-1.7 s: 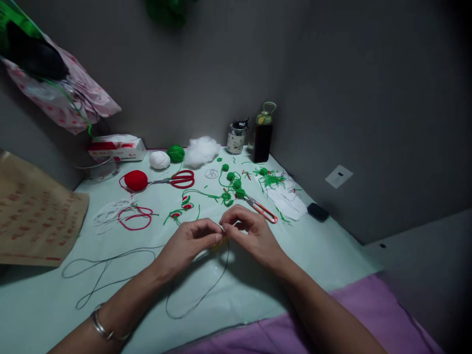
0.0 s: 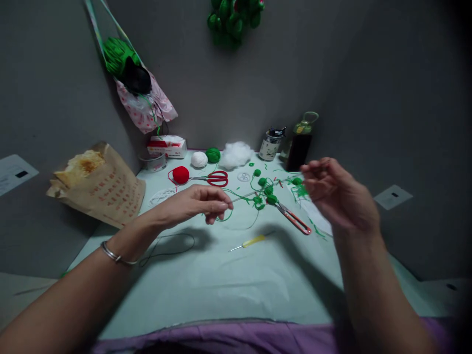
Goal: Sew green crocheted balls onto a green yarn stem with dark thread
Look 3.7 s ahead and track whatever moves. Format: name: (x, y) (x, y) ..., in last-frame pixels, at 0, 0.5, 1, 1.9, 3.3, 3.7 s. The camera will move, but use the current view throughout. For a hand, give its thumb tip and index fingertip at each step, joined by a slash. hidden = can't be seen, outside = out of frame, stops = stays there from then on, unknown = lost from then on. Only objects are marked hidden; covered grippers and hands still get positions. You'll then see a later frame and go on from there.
dark thread with needle: (233, 206) (225, 237) (253, 232) (252, 232) (237, 232) (257, 225)
left hand: (230, 206)/(232, 209) (185, 218)/(188, 211) (229, 242)/(228, 244) (218, 231)/(215, 235) (186, 228)/(181, 233) (232, 237)/(233, 236)
right hand: (325, 161)/(323, 164) (349, 178)/(355, 170) (337, 175)/(338, 177) (346, 175)/(346, 181) (349, 182)/(355, 178) (343, 180)/(346, 179)

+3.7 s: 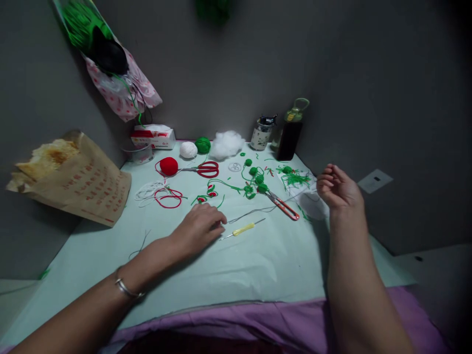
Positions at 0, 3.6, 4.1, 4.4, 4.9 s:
dark thread with needle: (247, 213) (228, 210) (227, 208) (221, 209) (227, 217)
left hand: (222, 225)/(224, 225) (190, 206)/(190, 212) (227, 195)/(228, 199) (217, 182)/(219, 179) (228, 193)/(223, 211)
right hand: (331, 166)/(333, 165) (291, 164)/(285, 162) (232, 201)/(231, 203) (235, 194)/(236, 203) (230, 201)/(232, 210)

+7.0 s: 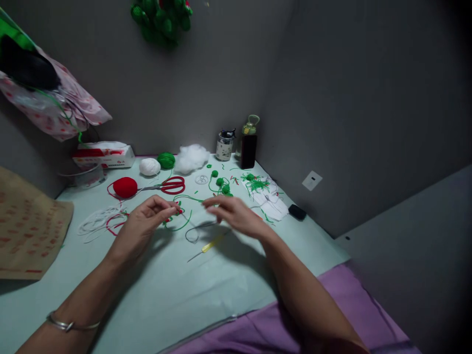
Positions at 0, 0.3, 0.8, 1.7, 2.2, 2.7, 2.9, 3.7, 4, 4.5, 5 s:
dark thread with needle: (192, 234) (205, 224) (207, 224) (203, 223) (185, 204) (194, 219) (181, 223) (197, 255) stops
small green and red crocheted ball: (167, 219) (167, 219) (167, 219) (167, 219) (167, 219) (167, 219) (166, 219) (165, 218) (153, 205) (183, 217) (181, 217)
left hand: (178, 206)/(170, 210) (176, 205)/(167, 210) (152, 198)/(145, 201) (130, 190)/(123, 195) unknown
right hand: (209, 206)/(204, 206) (267, 191)/(266, 191) (273, 188)/(271, 188) (281, 171)/(280, 171) (300, 164)/(301, 169) (211, 192)/(201, 199) (185, 224)/(182, 241) (207, 212)/(207, 222) (203, 211)/(198, 211) (200, 213)/(198, 216) (201, 217)/(197, 219)

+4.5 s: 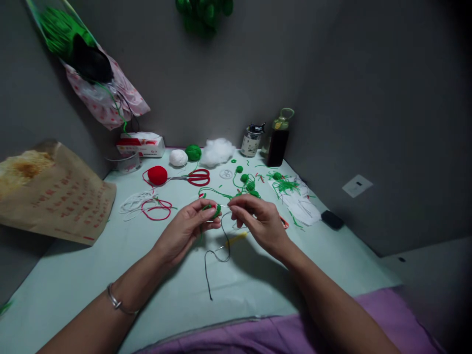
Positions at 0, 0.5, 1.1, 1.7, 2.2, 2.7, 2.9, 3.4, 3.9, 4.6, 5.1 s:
dark thread with needle: (224, 250) (224, 250) (222, 250) (221, 249) (220, 249) (221, 249) (217, 253) (224, 237) (231, 213) (240, 206) (248, 204)
small green and red crocheted ball: (215, 209) (213, 209) (215, 209) (215, 209) (214, 210) (215, 211) (214, 215) (214, 223) (211, 218) (216, 221) (217, 224)
left hand: (218, 208)/(218, 206) (217, 208)/(217, 206) (220, 210)/(219, 207) (217, 209)/(220, 207) (218, 210)/(219, 208) (217, 210)/(216, 209) (218, 212)/(216, 214) (226, 227)/(222, 226) (216, 217)/(212, 217) (220, 222)/(217, 224) (220, 224)/(217, 225)
right hand: (232, 207)/(229, 210) (232, 211)/(227, 213) (227, 210)/(225, 214) (224, 213)/(223, 216) (223, 213)/(222, 216) (221, 215)/(222, 216) (220, 215)/(220, 214) (236, 205)/(237, 210) (312, 167)/(314, 163) (277, 175)/(279, 178) (293, 171)/(296, 170)

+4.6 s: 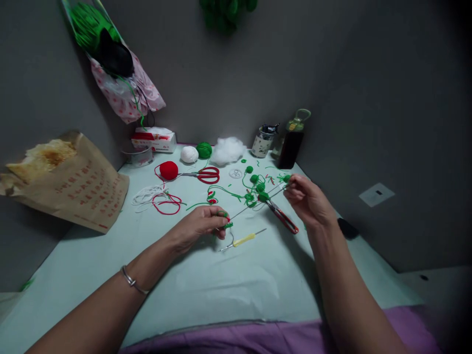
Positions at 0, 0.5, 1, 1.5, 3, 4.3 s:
dark thread with needle: (251, 206) (258, 205) (240, 222) hidden (248, 213) (237, 214)
small green and red crocheted ball: (227, 220) (228, 223) (228, 219) (227, 214) (221, 208) (224, 211)
orange-red thread snips: (282, 216) (282, 216) (282, 216) (282, 216) (285, 197) (248, 265)
left hand: (231, 222)/(227, 223) (231, 223)/(228, 224) (231, 217)/(229, 220) (230, 211)/(226, 209) (222, 206)/(222, 202) (226, 208)/(227, 204)
right hand: (292, 178)/(294, 181) (308, 175)/(311, 174) (240, 213)/(235, 217) (234, 216)/(233, 217) (287, 197)/(281, 205) (239, 230)/(238, 232)

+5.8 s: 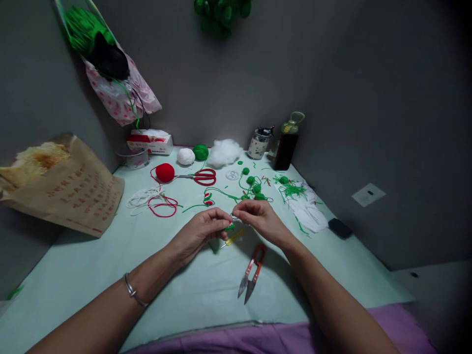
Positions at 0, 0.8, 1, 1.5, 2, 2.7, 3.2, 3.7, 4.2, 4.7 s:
dark thread with needle: (236, 220) (234, 216) (242, 214) (236, 217) (236, 216) (234, 215) (236, 219) (238, 217) (227, 217) (226, 219)
small green and red crocheted ball: (229, 227) (230, 225) (223, 221) (222, 225) (223, 222) (224, 222) (221, 218) (217, 211) stops
left hand: (232, 223)/(232, 222) (234, 223)/(231, 223) (229, 220)/(225, 219) (227, 222)/(222, 221) (226, 220)/(224, 219) (226, 219)/(224, 218) (225, 217)/(224, 213) (223, 210)/(217, 207) stops
right hand: (233, 212)/(234, 218) (238, 210)/(236, 214) (258, 194)/(254, 198) (244, 212)/(242, 216) (247, 210)/(245, 215) (240, 211)/(239, 217) (254, 214)/(243, 212) (247, 212)/(240, 209) (232, 217)/(230, 219) (232, 220)/(230, 222)

